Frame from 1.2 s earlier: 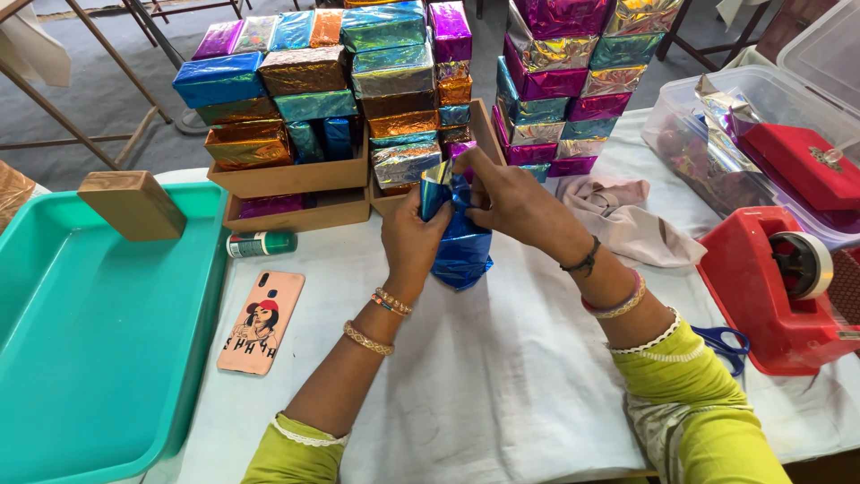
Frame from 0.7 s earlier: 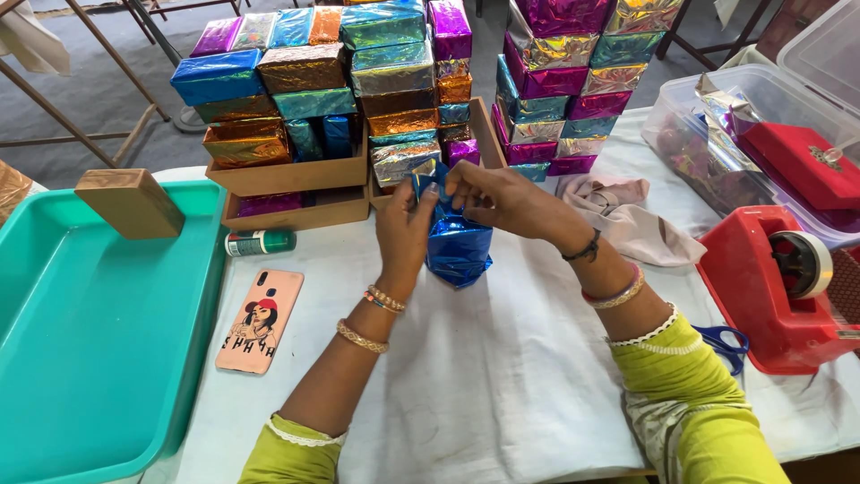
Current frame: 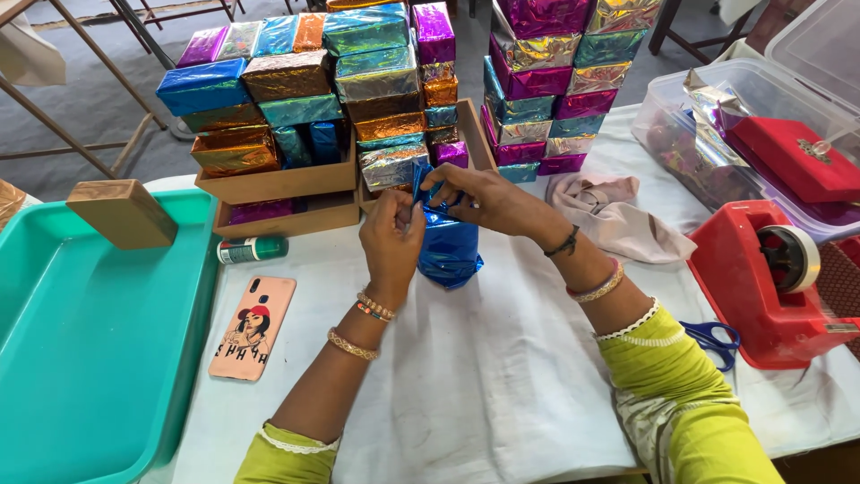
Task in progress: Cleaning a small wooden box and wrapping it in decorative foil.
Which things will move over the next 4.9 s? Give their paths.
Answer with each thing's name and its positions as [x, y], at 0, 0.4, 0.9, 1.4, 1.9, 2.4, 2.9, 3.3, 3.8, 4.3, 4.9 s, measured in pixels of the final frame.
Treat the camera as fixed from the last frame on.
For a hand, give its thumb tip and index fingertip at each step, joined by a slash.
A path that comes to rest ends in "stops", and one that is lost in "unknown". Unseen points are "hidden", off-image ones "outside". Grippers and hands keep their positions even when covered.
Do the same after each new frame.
left hand: [421, 206]/[410, 206] [429, 209]/[427, 199] [445, 233]/[447, 209] [455, 238]/[451, 211] [457, 238]/[451, 210] [457, 238]/[452, 211] [456, 238]/[452, 210] [448, 227]/[447, 199] [434, 207]/[414, 172] [434, 211]/[418, 178] [437, 199]/[433, 194]
right hand: [452, 213]/[427, 185] [456, 213]/[422, 177] [460, 192]/[438, 159] [448, 182]/[438, 173] [477, 142]/[467, 146] [454, 200]/[452, 171] [447, 188]/[448, 155] [452, 188]/[460, 163] [449, 203]/[455, 163] [452, 211]/[450, 182] [451, 202]/[453, 187]

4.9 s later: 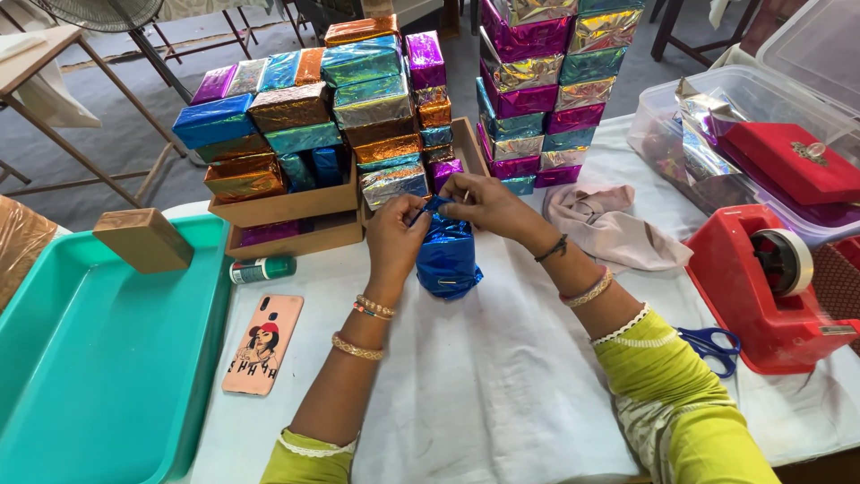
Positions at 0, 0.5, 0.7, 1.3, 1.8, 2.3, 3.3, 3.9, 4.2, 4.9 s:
left hand: [429, 213]/[425, 208] [423, 211]/[425, 202] [422, 210]/[426, 203] [428, 214]/[428, 207] [426, 232]/[430, 226] [415, 243]/[424, 239] [431, 257]/[429, 234] [431, 250]/[429, 228] [432, 249]/[430, 221] [432, 248]/[424, 231]
right hand: [441, 215]/[444, 200] [448, 211]/[442, 200] [447, 213]/[446, 205] [450, 219]/[446, 206] [457, 232]/[452, 227] [456, 251]/[450, 239] [460, 236]/[440, 224] [461, 234]/[459, 222] [462, 218]/[456, 208] [470, 227]/[461, 219]

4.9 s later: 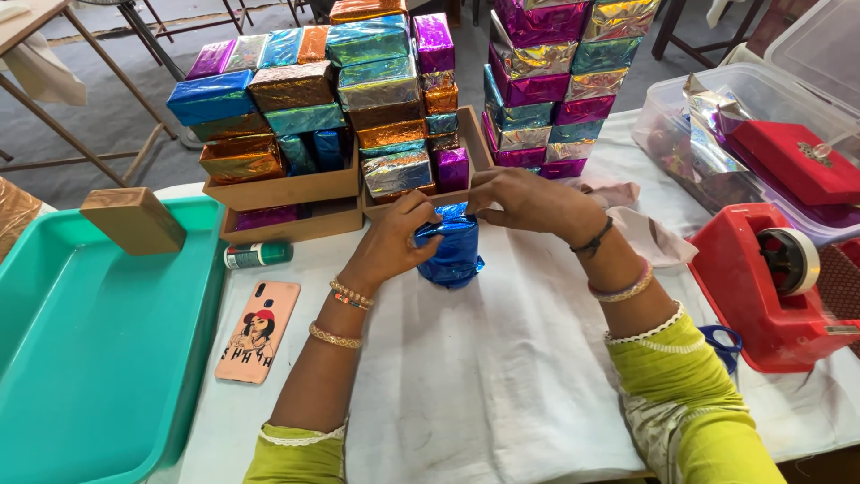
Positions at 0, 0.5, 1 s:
left hand: [440, 240]/[432, 223] [440, 238]/[436, 219] [438, 238]/[449, 213]

